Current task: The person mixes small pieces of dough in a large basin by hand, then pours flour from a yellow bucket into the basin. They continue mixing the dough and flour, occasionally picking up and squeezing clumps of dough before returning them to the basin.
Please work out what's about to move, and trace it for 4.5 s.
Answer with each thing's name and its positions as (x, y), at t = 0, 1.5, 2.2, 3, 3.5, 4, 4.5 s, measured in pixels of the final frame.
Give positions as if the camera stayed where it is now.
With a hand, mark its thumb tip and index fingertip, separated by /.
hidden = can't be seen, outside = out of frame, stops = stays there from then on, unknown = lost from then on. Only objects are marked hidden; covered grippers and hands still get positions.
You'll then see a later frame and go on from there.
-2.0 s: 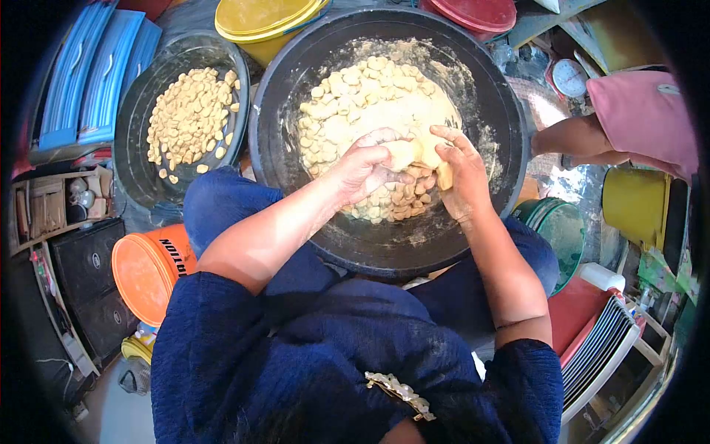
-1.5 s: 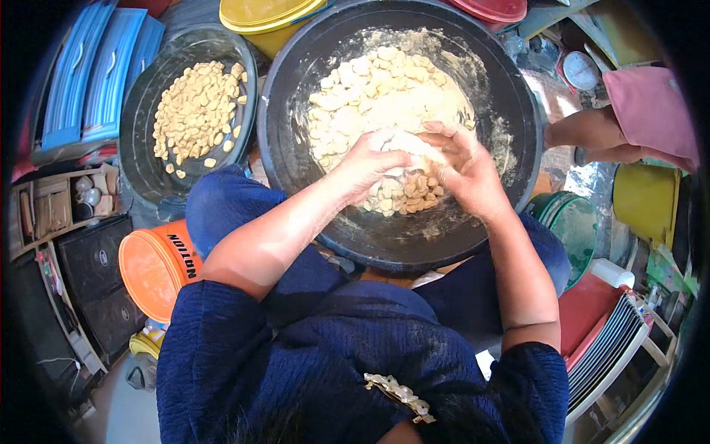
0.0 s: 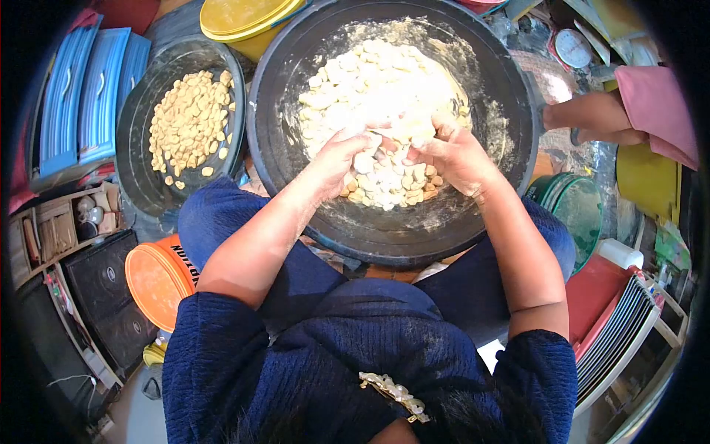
pile of small floured dough pieces: (379, 102) (379, 102) (377, 112) (366, 110) (378, 118) (377, 110) (381, 115)
pale dough clump: (397, 135) (392, 156) hidden hidden hidden hidden hidden
left hand: (378, 129)/(392, 126) (386, 169)/(390, 145) (339, 180)/(333, 171) (337, 128)/(335, 109) (336, 183)/(331, 164) (351, 146)/(338, 127) (344, 116)/(342, 106)
right hand: (416, 136)/(405, 122) (411, 141)/(403, 139) (358, 162)/(365, 156) (373, 118)/(366, 102) (378, 111)/(383, 109) (357, 152)/(351, 138) (348, 137)/(331, 112)

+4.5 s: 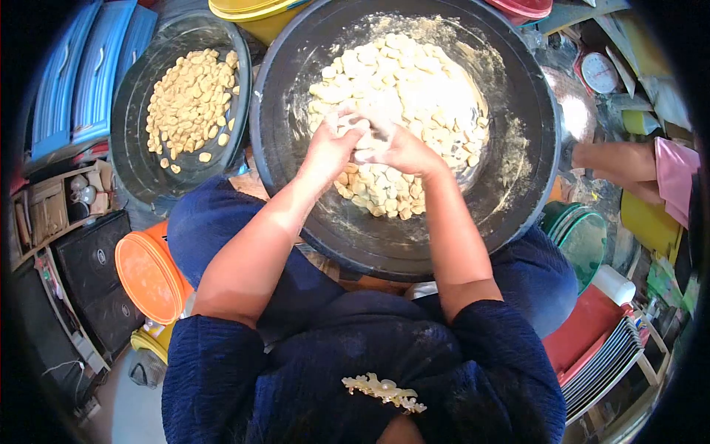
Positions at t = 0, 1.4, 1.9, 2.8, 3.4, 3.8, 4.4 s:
left hand: (361, 122)/(360, 110) (378, 147)/(386, 139) (379, 148)/(392, 129) (359, 169)/(349, 143) (362, 163)/(359, 128) (372, 129)/(372, 99) (359, 118)/(368, 106)
right hand: (364, 148)/(349, 117) (411, 152)/(407, 131) (423, 128)/(427, 108) (366, 101)/(381, 83) (402, 107)/(397, 89) (394, 129)/(393, 97) (384, 114)/(380, 98)

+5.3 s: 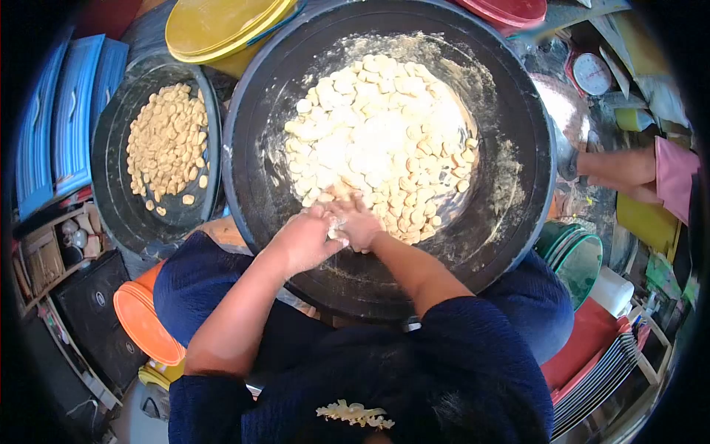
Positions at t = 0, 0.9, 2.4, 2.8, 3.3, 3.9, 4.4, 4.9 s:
pile of small floured dough pieces: (382, 147) (383, 149) (380, 196) (380, 164) (380, 153) (379, 170) (385, 169) (379, 149)
left hand: (340, 242)/(337, 218) (367, 222)/(364, 199) (367, 176)/(373, 155) (334, 184)/(344, 163) (344, 192)/(343, 178) (319, 203)/(318, 188) (268, 138)/(243, 116) (245, 148)/(223, 120)
right hand: (338, 223)/(332, 197) (449, 139)/(471, 133) (461, 132)/(462, 115) (415, 119)/(421, 109) (384, 188)/(385, 169) (446, 176)/(449, 160) (438, 177)/(440, 167) (359, 199)/(378, 180)

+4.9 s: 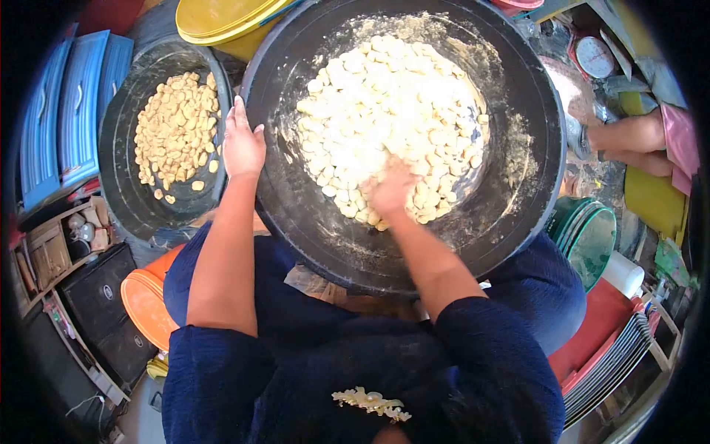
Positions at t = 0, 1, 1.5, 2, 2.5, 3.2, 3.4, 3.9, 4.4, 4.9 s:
pile of small floured dough pieces: (390, 127) (391, 128) (398, 121) (394, 124) (393, 126) (390, 111) stops
large pale dough clump: hidden hidden hidden hidden hidden (466, 218) (454, 264) (451, 252) (440, 233) (448, 223)
left hand: (258, 123)/(236, 95) (258, 120)/(236, 93) (259, 120)/(235, 93) (258, 118)/(236, 92) (258, 118)/(235, 92) (434, 170)/(426, 140) (461, 239)/(470, 192) (461, 219)/(475, 201) (450, 190)/(463, 191) (457, 191)/(468, 161)
right hand: (372, 177)/(391, 157) (447, 120)/(458, 98) (432, 138)/(435, 125) (431, 128)/(435, 112) (401, 131)/(420, 111) (483, 199)/(460, 181) (483, 250)/(468, 217) (526, 204)/(515, 166) (508, 184)/(509, 138) (498, 174)/(490, 150)

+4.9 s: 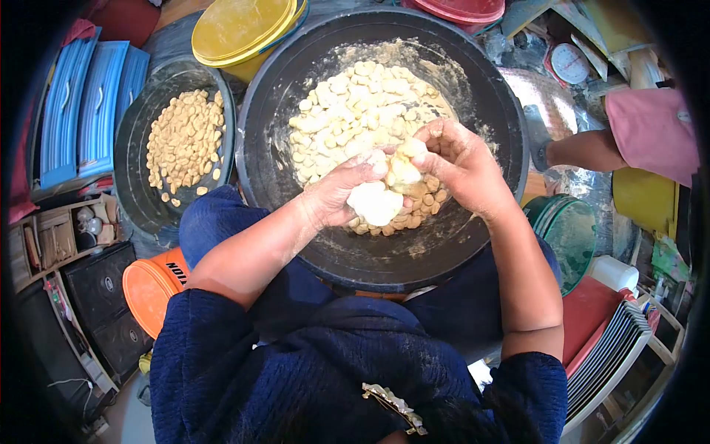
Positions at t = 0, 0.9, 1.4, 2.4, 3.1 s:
large pale dough clump: (383, 193) (382, 199) (381, 194) (386, 174) (384, 180)
left hand: (384, 166)/(404, 149) (392, 173)/(410, 164) (382, 143)/(408, 163) (394, 185)/(404, 152) (391, 184)/(407, 153)
right hand: (415, 150)/(411, 135) (463, 104)/(455, 99) (431, 143)/(440, 106) (408, 188)/(396, 157) (442, 133)/(429, 121)

